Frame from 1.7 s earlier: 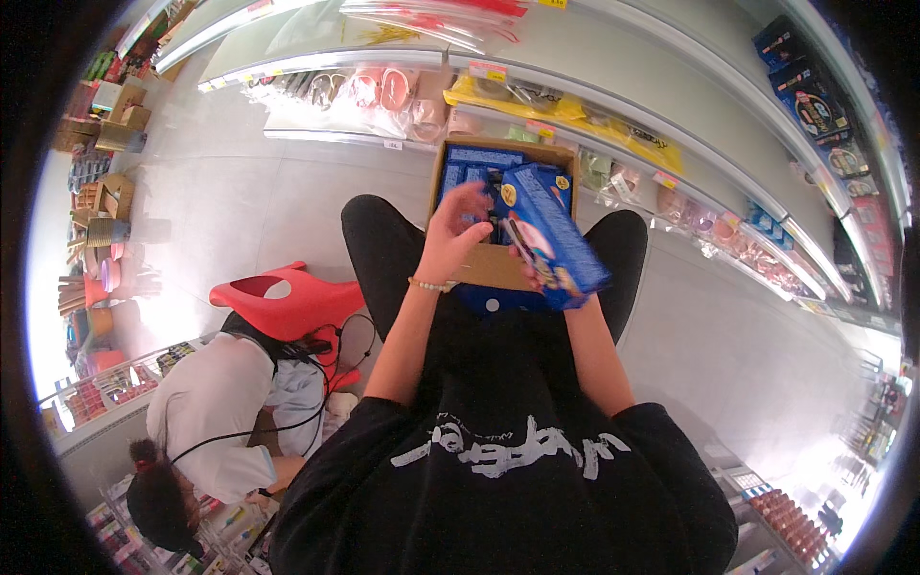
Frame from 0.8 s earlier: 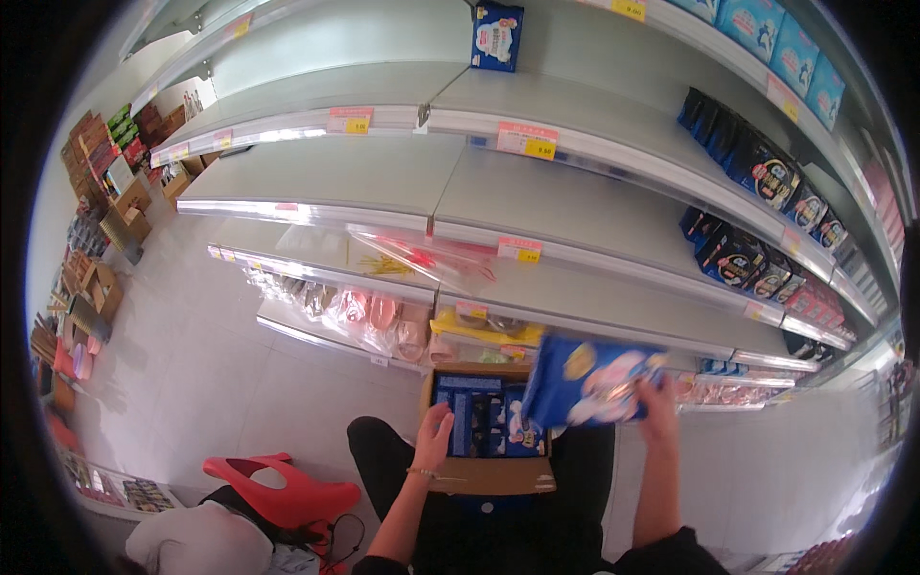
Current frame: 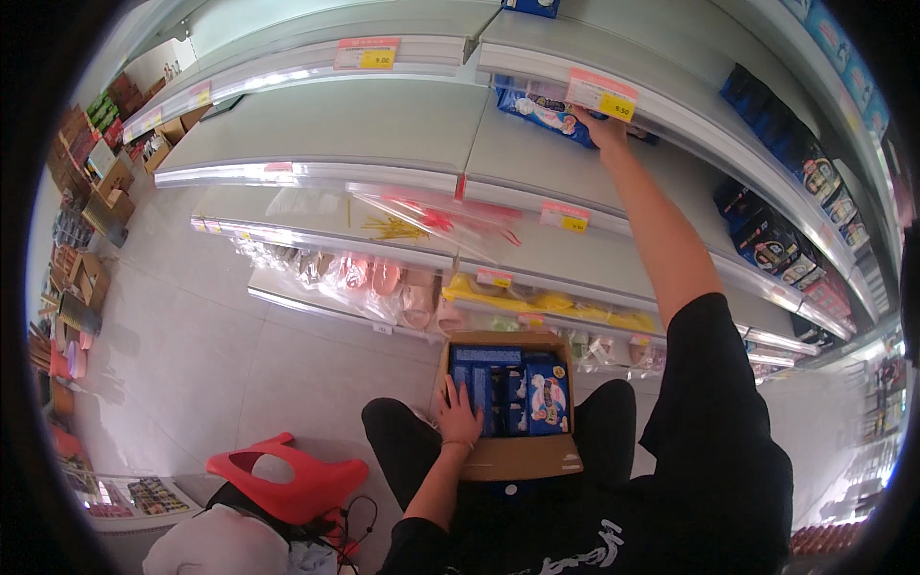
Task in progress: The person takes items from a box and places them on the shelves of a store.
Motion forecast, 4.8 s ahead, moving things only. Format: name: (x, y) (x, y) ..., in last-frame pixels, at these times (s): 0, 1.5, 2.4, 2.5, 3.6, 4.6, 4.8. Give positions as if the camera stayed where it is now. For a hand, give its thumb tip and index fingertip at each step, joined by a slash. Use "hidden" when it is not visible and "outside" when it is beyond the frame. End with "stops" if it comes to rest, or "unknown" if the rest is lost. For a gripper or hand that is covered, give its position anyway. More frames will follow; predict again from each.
long blue sanitary pad pack: (546, 395) (546, 395) (546, 395) (548, 394) (574, 372) (627, 140) (614, 139)
left hand: (479, 410)/(461, 384) (476, 410)/(459, 382) (524, 403)/(510, 384) (533, 407)/(516, 389) (543, 409)/(540, 387) (489, 426)/(478, 395) (490, 428)/(478, 397)
right hand: (568, 109)/(598, 98) (585, 131)/(586, 112) (564, 404)/(569, 383) (559, 417)/(565, 396) (594, 407)/(598, 390) (643, 147)/(665, 140) (647, 142)/(666, 138)

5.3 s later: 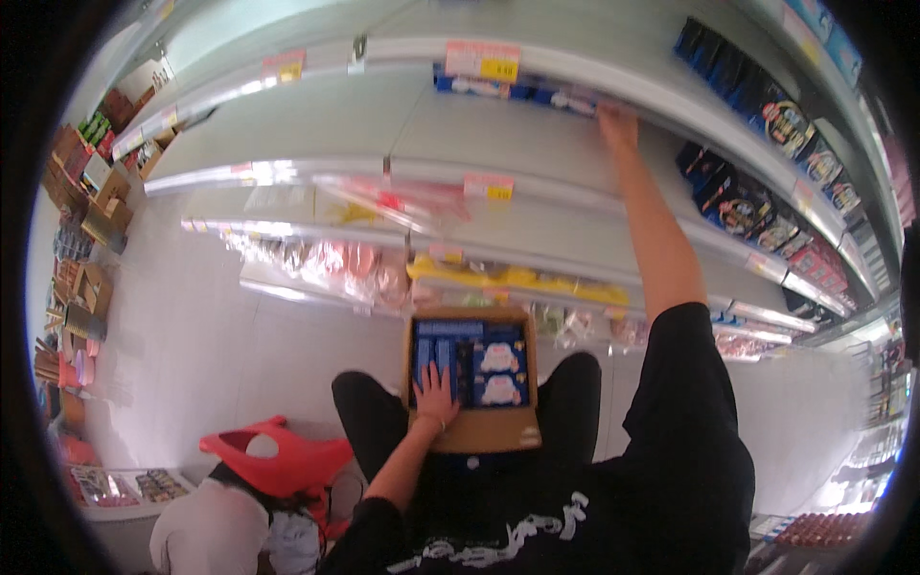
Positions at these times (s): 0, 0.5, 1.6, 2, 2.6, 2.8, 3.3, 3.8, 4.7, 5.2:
long blue sanitary pad pack: (444, 359) (444, 359) (472, 383) (470, 387) (537, 182) (492, 115) (477, 102) (469, 99) hidden hidden
left hand: (454, 403)/(441, 372) (455, 399)/(430, 382) (437, 386)/(419, 373) (446, 385)/(439, 376) (470, 393)/(476, 397) (471, 393)/(476, 398) (480, 405)/(479, 403) (481, 405)/(478, 399) (446, 394)/(432, 379) (433, 390)/(422, 378)
right hand: (589, 106)/(590, 104) (504, 377)/(501, 376) (503, 386)/(496, 387) (497, 390)/(501, 380) (588, 191)/(582, 188) (531, 113)/(537, 117) (500, 105)/(525, 102) (501, 95)/(531, 90) (476, 366)/(474, 359) (436, 391)/(455, 376)

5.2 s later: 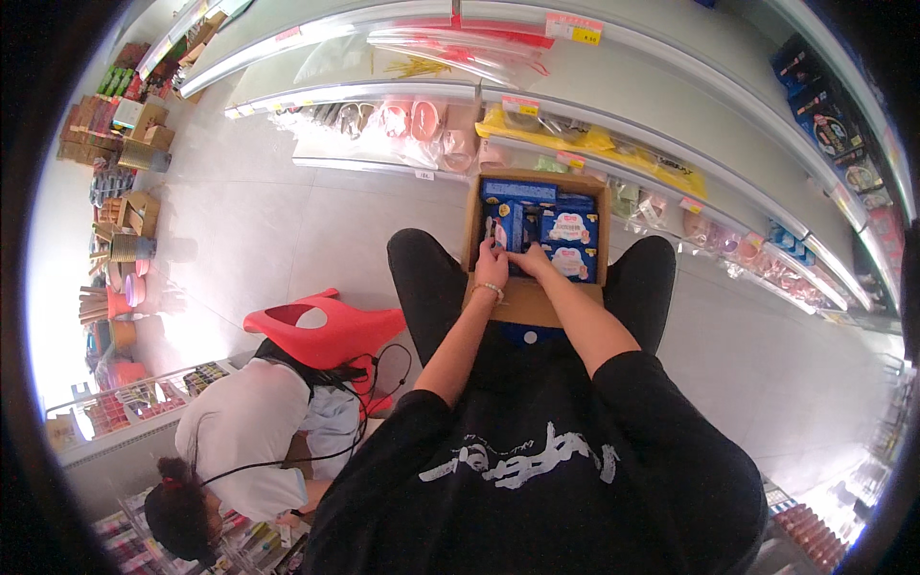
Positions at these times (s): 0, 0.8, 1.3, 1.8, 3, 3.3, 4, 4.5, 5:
long blue sanitary pad pack: (502, 230) (547, 244) (547, 231) (694, 11) outside stops
left hand: (500, 253)/(489, 239) (502, 232)/(528, 232) (520, 256)/(529, 242) (522, 252)/(522, 255) (531, 263)/(532, 260) (534, 265)/(535, 260) (548, 260)/(527, 241) (553, 263)/(540, 243) (542, 248)/(528, 237)
right hand: (502, 255)/(523, 241) (588, 240)/(580, 232) (575, 237)/(582, 224) (727, 28)/(729, 30) outside (608, 179)/(606, 164) (569, 275)/(576, 262) stops

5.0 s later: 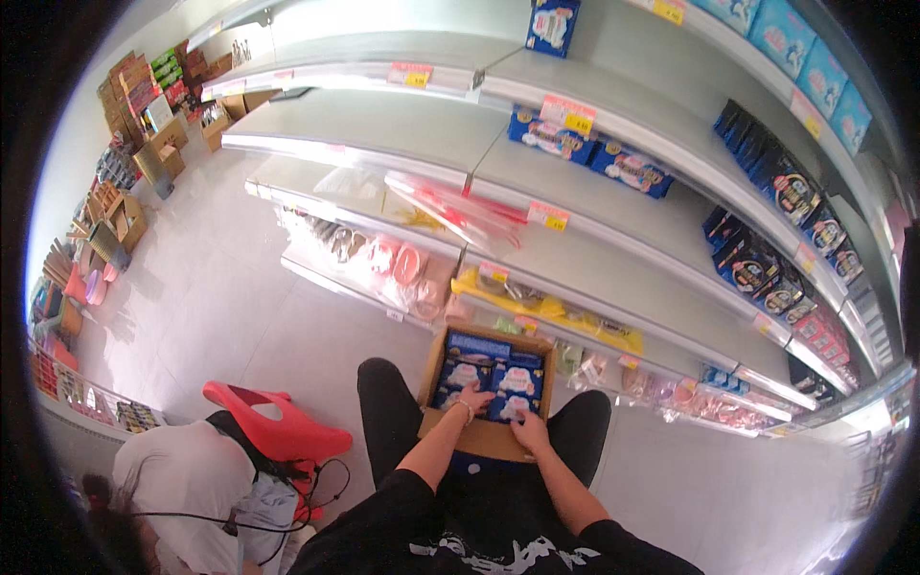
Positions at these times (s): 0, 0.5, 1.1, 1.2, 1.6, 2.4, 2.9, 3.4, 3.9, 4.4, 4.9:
small blue sanitary pad pack: (512, 410) (510, 408) (497, 371) (507, 383) (518, 394) (649, 115) (603, 46) (607, 46) (594, 38) hidden hidden
left hand: (490, 395)/(478, 385) (508, 398)/(479, 382) (477, 393)/(475, 380) (486, 400)/(484, 382) (496, 417)/(492, 390) (440, 391)/(429, 395) (436, 400)/(430, 399) (435, 400)/(428, 400) (435, 400)/(429, 401) (433, 393)/(428, 396) (459, 377)/(462, 352)
right hand: (509, 423)/(515, 412) (514, 418)/(519, 408) (514, 410)/(521, 397) (513, 405)/(523, 391) (520, 406)/(527, 395) (669, 93)/(665, 119) (606, 37)/(621, 49) (603, 55)/(623, 59) (587, 71)/(603, 57) (560, 107)/(570, 80) (503, 419)/(505, 406)

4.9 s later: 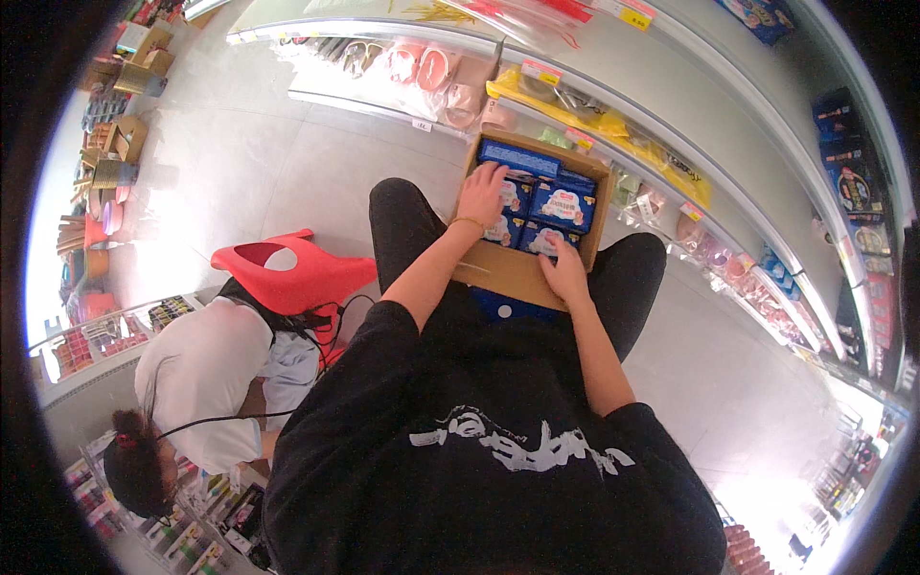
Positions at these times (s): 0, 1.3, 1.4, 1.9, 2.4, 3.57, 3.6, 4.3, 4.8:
long blue sanitary pad pack: (519, 160) (520, 180) (532, 184) (541, 246) (532, 250) outside outside outside outside
left hand: (497, 197)/(502, 167) (493, 193)/(494, 187) (497, 196)/(503, 191) (509, 222)/(517, 223) (509, 204)/(516, 203) (506, 188)/(521, 197) (507, 188)/(521, 196) (521, 203)/(527, 204) (522, 224)/(521, 220)
right hand: (545, 253)/(549, 237) (550, 251)/(546, 249) (553, 249)/(548, 246) (594, 240)/(582, 228) (565, 260)/(569, 246) (734, 15)/(737, 15) outside/(735, 2) outside outside

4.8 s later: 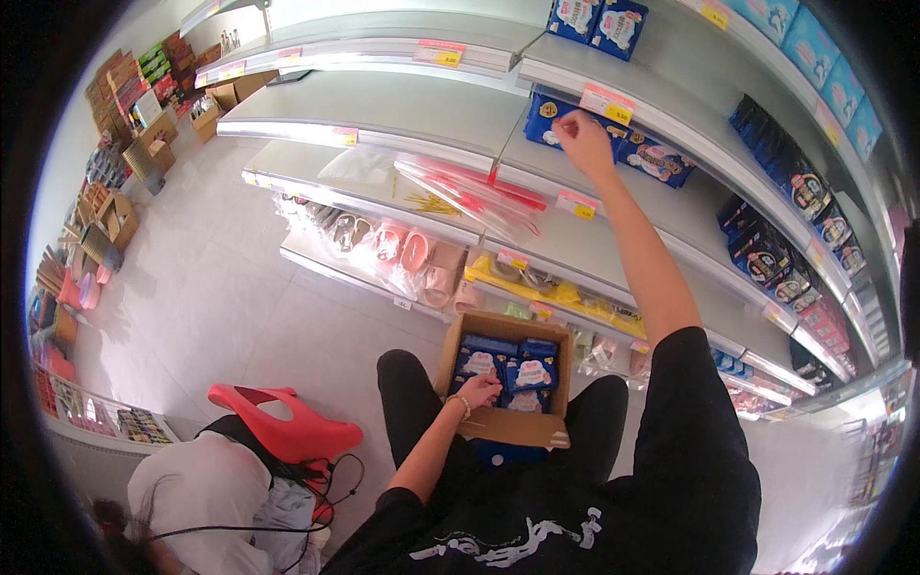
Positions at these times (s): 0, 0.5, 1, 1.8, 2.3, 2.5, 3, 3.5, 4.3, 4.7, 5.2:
small blue sanitary pad pack: (530, 374) (530, 374) (530, 374) (530, 374) (531, 370) (546, 361) (718, 143) (681, 55) (662, 43) hidden hidden
left hand: (502, 386)/(500, 384) (499, 396)/(494, 391) (498, 407)/(487, 401) (505, 398)/(503, 360) (516, 388)/(507, 355) (529, 391)/(516, 354) (467, 346)/(446, 319) (457, 369)/(448, 368) (460, 367)/(451, 368) (462, 371)/(450, 365) (457, 377)/(447, 369)
right hand: (559, 134)/(573, 119) (552, 259)/(551, 250) (517, 414)/(519, 406) (526, 415)/(526, 410) (546, 390)/(548, 387) (556, 369)/(557, 363) (751, 154)/(729, 145) (685, 50)/(699, 48) (667, 46)/(682, 38) (563, 342)/(560, 334) (528, 408)/(526, 403)

